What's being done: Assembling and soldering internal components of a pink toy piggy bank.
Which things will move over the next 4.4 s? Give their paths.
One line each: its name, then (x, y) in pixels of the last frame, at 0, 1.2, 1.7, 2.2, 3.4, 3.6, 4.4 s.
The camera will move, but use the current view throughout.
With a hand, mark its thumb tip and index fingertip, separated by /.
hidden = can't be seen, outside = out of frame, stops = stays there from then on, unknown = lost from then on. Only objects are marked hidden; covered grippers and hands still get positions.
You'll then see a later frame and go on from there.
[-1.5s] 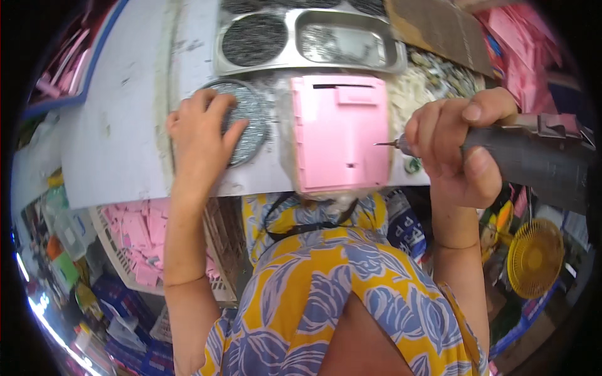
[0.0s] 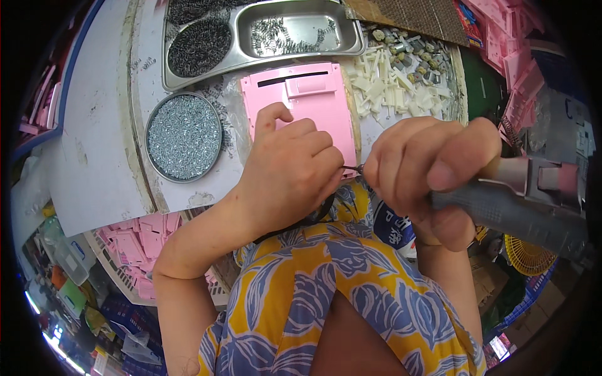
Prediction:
gray electric screwdriver: (499, 202) (520, 177) (490, 137) (469, 119) (470, 26) (462, 67) outside
left hand: (336, 171)/(327, 169) (361, 151)/(357, 143) (322, 133)/(310, 133) (329, 144)/(326, 137) (314, 121)/(312, 114) (312, 124)/(308, 116) (189, 120)/(185, 126)
right hand: (445, 246)/(444, 168) (509, 203)/(509, 139) (419, 122)/(422, 85) (385, 124)/(395, 89) (412, 27)/outside (454, 98)/(404, 21) (213, 49)/(218, 36)

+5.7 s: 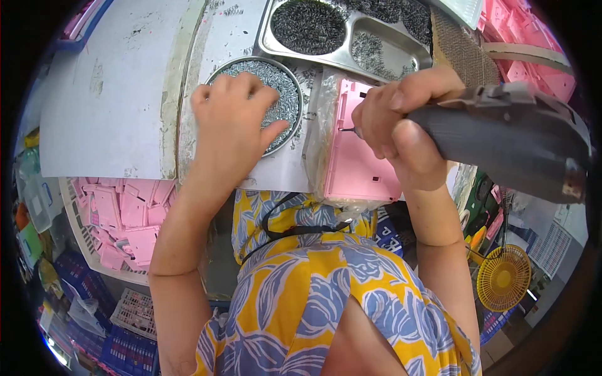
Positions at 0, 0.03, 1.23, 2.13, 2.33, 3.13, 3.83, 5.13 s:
gray electric screwdriver: (480, 136) (475, 134) (503, 161) (504, 230) (459, 219) (535, 231) (522, 133) (523, 156)
pink piggy bank door with back cover: (362, 150) (362, 150) (362, 150) (362, 150) (369, 140) (393, 163) hidden hidden
left hand: (276, 112)/(272, 106) (277, 112)/(273, 108) (284, 120)/(288, 112) (338, 190)/(354, 176) (318, 172)/(340, 160) (435, 156)/(433, 146) (54, 169)/(44, 178) unknown
right hand: (390, 131)/(399, 96) (383, 129)/(395, 97) (468, 179)/(458, 120) (473, 273)/(476, 224) (400, 251)/(405, 210) (543, 280)/(551, 253) (532, 177)/(521, 110) (522, 159)/(523, 124)

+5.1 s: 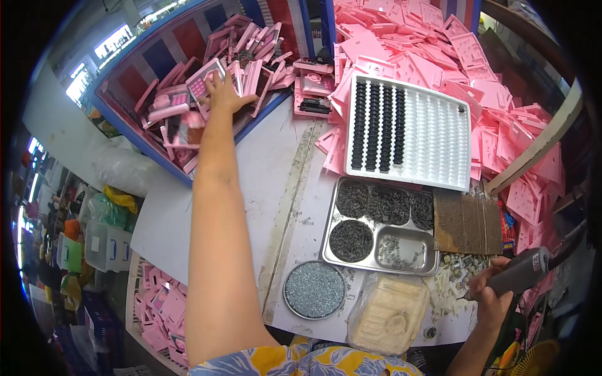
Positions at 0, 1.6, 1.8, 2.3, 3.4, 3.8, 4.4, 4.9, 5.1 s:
gray electric screwdriver: (513, 275) hidden hidden (450, 236) stops
open pink door panel with circuit board and wires: (207, 83) (384, 325) (395, 315) (390, 311) stops
left hand: (249, 99)/(229, 73) (385, 279)/(417, 254) (399, 267)/(413, 241) (367, 345)/(370, 340) (388, 362)/(397, 355) (370, 352)/(375, 349) (336, 366)/(342, 361) (354, 348)/(359, 343) (353, 349)/(359, 342)
right hand: (485, 290)/(496, 258) (418, 307)/(395, 301) (409, 326)/(404, 312) (414, 316)/(422, 314) outside (386, 358)/(390, 342) (358, 344)/(365, 340) (469, 248)/(469, 247) (470, 145)/(471, 140)

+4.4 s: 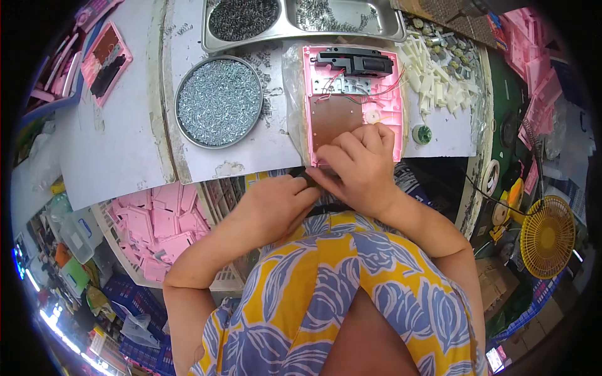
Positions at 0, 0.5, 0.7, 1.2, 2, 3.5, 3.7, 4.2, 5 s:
open pink door panel with circuit board and wires: (354, 103) (352, 110) (349, 110) (344, 117) (347, 107) (357, 100) stops
white plastic latch: hidden hidden hidden hidden hidden (471, 82) (464, 88) (405, 116) (444, 120)
left hand: (303, 211)/(308, 202) (318, 177)/(321, 166) (317, 178)/(320, 165) (314, 184)/(316, 172) (314, 176)/(317, 161) (372, 15)/(367, 5) outside (344, 85)/(351, 84) (375, 141)/(373, 134)
right hand: (320, 170)/(326, 160) (454, 13)/(453, 12) unknown

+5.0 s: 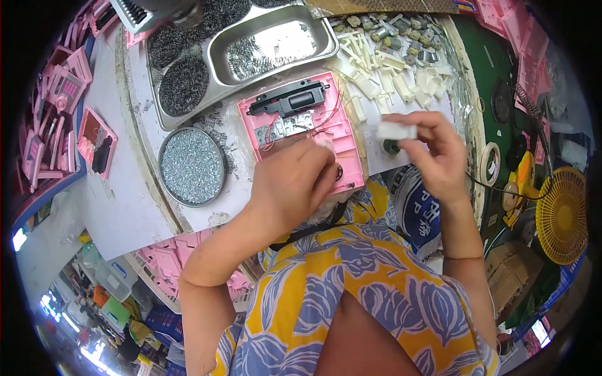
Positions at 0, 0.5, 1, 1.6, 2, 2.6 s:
white plastic latch: (396, 131) (335, 146) stops
small silver motor: hidden hidden hidden (409, 46) (381, 138) (452, 121)
left hand: (333, 169)/(327, 163) (321, 186)/(321, 177) (319, 187)/(324, 172) (321, 176)/(317, 154) (377, 152)/(378, 143) (344, 4)/outside
right hand: (399, 141)/(399, 115) (357, 150)/(348, 136) (344, 153)/(338, 139) (401, 45)/(401, 31) (396, 144)/(396, 127) (451, 147)/(440, 96)

